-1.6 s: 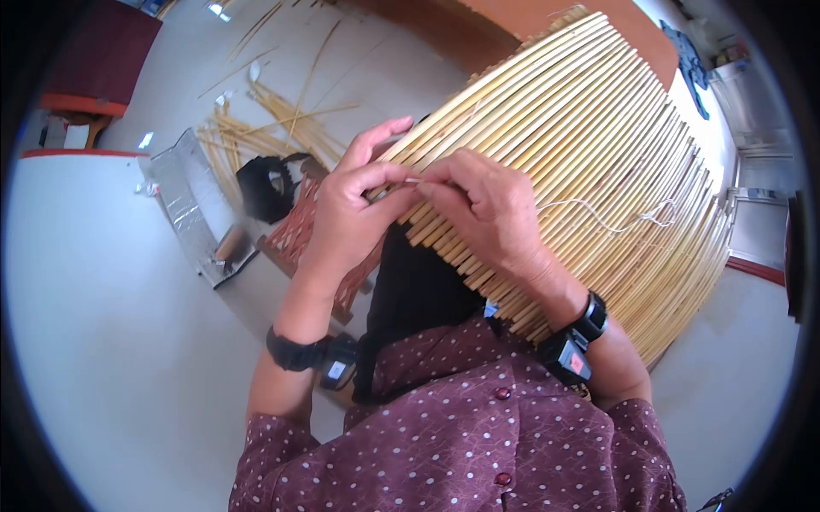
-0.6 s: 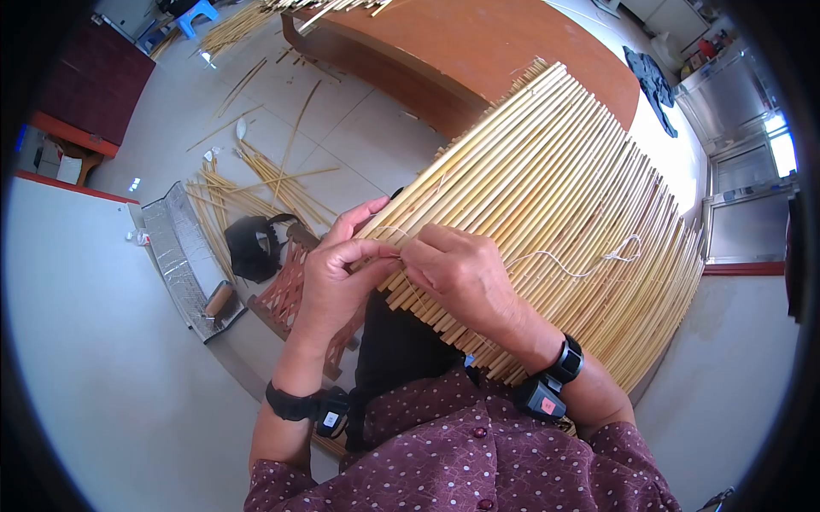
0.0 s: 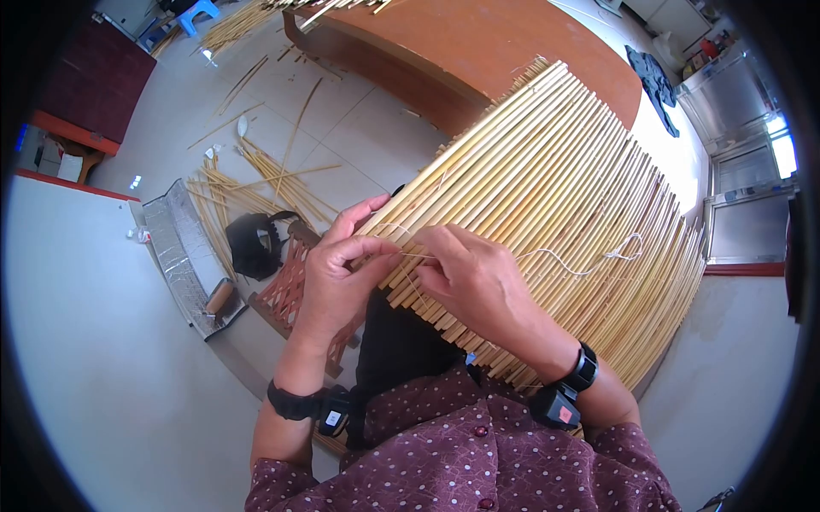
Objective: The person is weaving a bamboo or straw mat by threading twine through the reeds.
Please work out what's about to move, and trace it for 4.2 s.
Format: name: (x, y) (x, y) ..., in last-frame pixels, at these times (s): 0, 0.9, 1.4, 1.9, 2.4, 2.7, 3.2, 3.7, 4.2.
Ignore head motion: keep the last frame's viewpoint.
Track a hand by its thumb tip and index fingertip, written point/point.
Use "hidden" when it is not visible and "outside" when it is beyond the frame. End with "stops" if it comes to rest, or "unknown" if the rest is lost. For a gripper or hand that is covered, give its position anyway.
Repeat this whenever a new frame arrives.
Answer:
right hand: (430, 266)/(436, 258) (411, 253)/(418, 246) (405, 252)/(397, 238) (421, 276)/(419, 265) (418, 259)/(420, 256) (416, 258)/(419, 251) (431, 271)/(409, 241) (430, 281)/(408, 248) (429, 284)/(413, 250)

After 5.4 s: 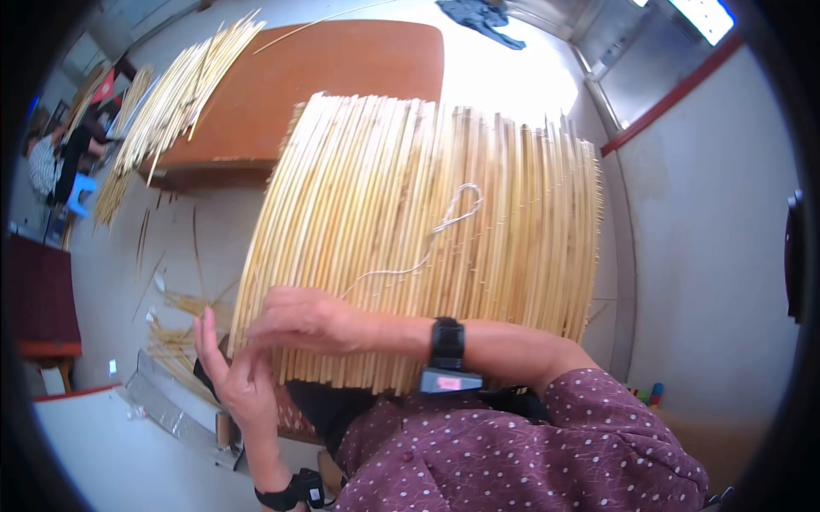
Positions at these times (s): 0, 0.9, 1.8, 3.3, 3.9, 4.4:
white twine: (432, 237) (393, 298) (367, 297) (304, 314) (319, 303) (339, 290)
left hand: (261, 350)/(259, 340) (233, 385)/(238, 389) (557, 370)/(564, 364) (511, 354)/(497, 327) (516, 368)/(498, 326) (504, 362)/(492, 333)
right hand: (273, 346)/(257, 332) (456, 216)/(456, 216) (421, 175)/(419, 175) (346, 256)/(341, 249) (358, 212)/(357, 215) (369, 212)/(366, 216)

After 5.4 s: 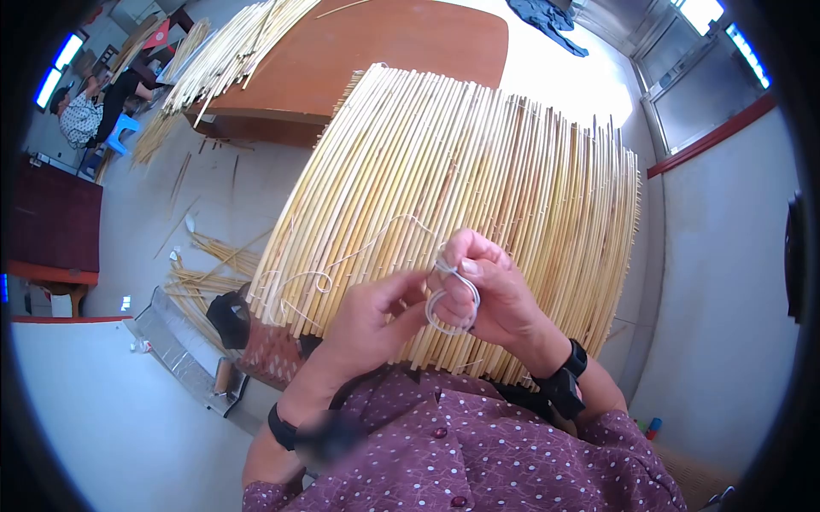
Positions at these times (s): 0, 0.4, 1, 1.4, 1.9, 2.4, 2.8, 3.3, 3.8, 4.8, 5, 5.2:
white twine: (416, 228) (386, 228) (342, 335) (328, 308) (381, 379) (452, 309) (418, 303) (383, 386) (339, 424) (319, 242) (316, 244) (323, 242)
metal needle: hidden hidden hidden hidden hidden (430, 300) (476, 290) hidden hidden hidden hidden hidden
left hand: (428, 308)/(435, 275) (387, 389)/(399, 373) (408, 425)/(417, 416) (378, 386)/(380, 383) (338, 435)/(346, 432) (432, 339)/(423, 272) (383, 312)/(394, 316) (408, 446)/(423, 439) outside (242, 292)/(246, 285) (247, 296)/(240, 282) (258, 306)/(257, 301)
right hand: (469, 257)/(457, 259) (450, 289)/(449, 282) (462, 254)/(456, 251) (448, 280)/(440, 275) (504, 229)/(495, 223) (490, 276)/(476, 279) (492, 270)/(481, 272) (538, 284)/(541, 295) (480, 241)/(472, 242) (310, 306)/(313, 300) stops

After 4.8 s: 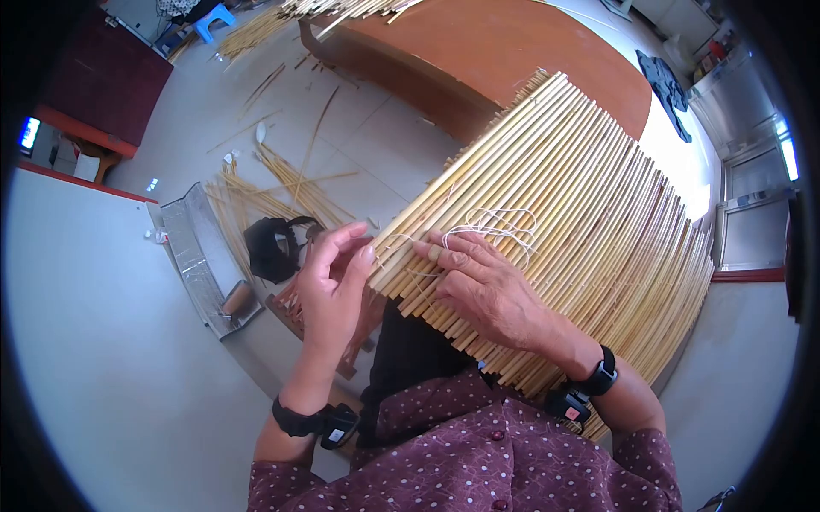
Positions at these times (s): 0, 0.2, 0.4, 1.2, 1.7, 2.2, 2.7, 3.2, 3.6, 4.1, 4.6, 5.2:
white twine: (487, 230) (488, 232) (491, 232) (490, 230) (487, 217) (484, 215) stops
left hand: (360, 243)/(364, 236) (371, 253)/(371, 233) (377, 268)/(380, 262) (270, 246)/(268, 246) (378, 267)/(367, 259) (294, 232)/(291, 238) (371, 263)/(370, 254) (377, 266)/(375, 256) (325, 265)/(311, 267) (374, 266)/(369, 258) (314, 232)/(315, 230) (367, 233)/(390, 231)
right hand: (447, 294)/(452, 288) (448, 297)/(450, 291) (446, 297)/(454, 290) (446, 296)/(456, 290) (434, 273)/(443, 262) (423, 259)/(429, 246) (422, 262)/(430, 250) stops

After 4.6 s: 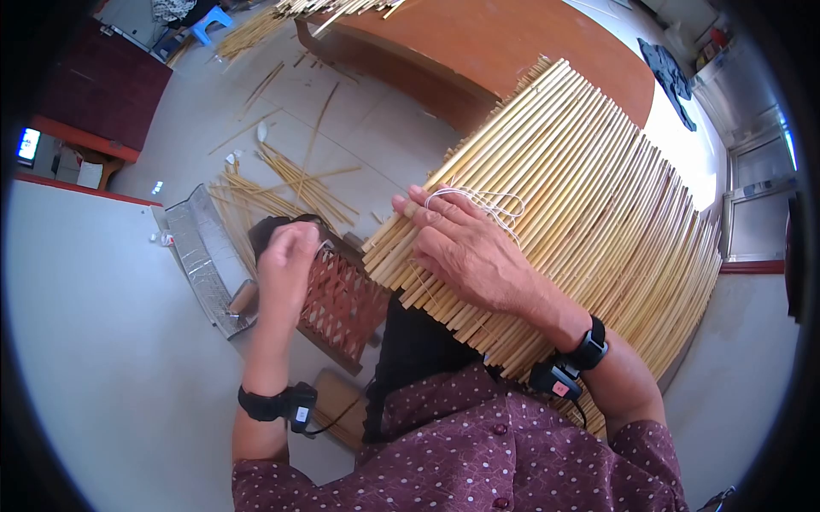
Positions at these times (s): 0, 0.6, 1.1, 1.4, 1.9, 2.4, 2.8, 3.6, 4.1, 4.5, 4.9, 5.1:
woven reed mat: (554, 230) (554, 225) (567, 229) (556, 228) (551, 231) (550, 232) (555, 236) (593, 236) (605, 249) (590, 264) (580, 258) (567, 248)
white twine: (484, 206) (482, 202) (497, 205) (485, 211) (484, 213) (481, 213) (482, 216) (492, 215) (506, 234) (510, 223) stops
metal needle: hidden hidden (448, 247) (417, 260) (415, 264) (412, 259) (412, 263) hidden hidden hidden hidden hidden
left hand: (311, 230)/(314, 227) (365, 229)/(389, 226) (378, 229)/(386, 237) (377, 226)/(385, 233) (415, 271)/(391, 244) (378, 246)/(388, 241) (364, 248)/(393, 246) (368, 244)/(394, 236) (366, 253)/(391, 233) (407, 271)/(425, 237) (399, 225)/(419, 210) (396, 242)/(416, 220)

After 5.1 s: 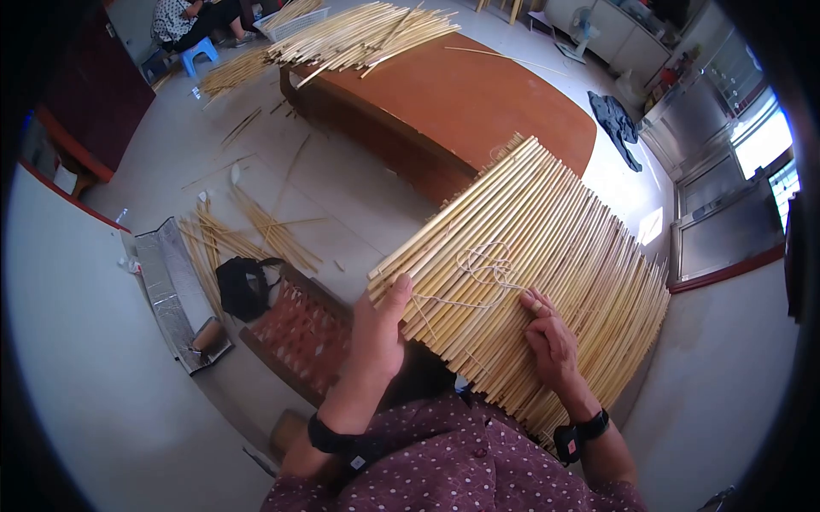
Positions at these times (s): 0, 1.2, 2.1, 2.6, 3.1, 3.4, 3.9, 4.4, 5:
woven reed mat: (532, 282) (520, 274) (575, 283) (575, 289) (577, 287) (575, 285) (578, 287) (577, 289) (566, 280)
white twine: (484, 266) (506, 302) (511, 292) (495, 306) (490, 314) (486, 318) (486, 329) (484, 337) (491, 325)
single reed stalk: hidden (454, 240) (483, 229) (473, 221) (471, 209) (468, 204) (474, 212) (459, 224) (438, 231)
left hand: (404, 280)/(412, 264) (402, 322)/(399, 310) (417, 321)/(417, 309) (411, 312)/(404, 307) (384, 273)/(378, 276) (387, 281)/(380, 280) (441, 251)/(427, 252) (473, 199)/(458, 196) (480, 195)/(485, 188)
right hand: (528, 331)/(531, 329) (538, 346)/(541, 346) (546, 337)/(544, 333) (504, 254)/(497, 237) (507, 243)/(501, 242) (503, 244)/(496, 241) (503, 251)/(497, 245) (496, 268)/(488, 254) (517, 308)/(518, 295)

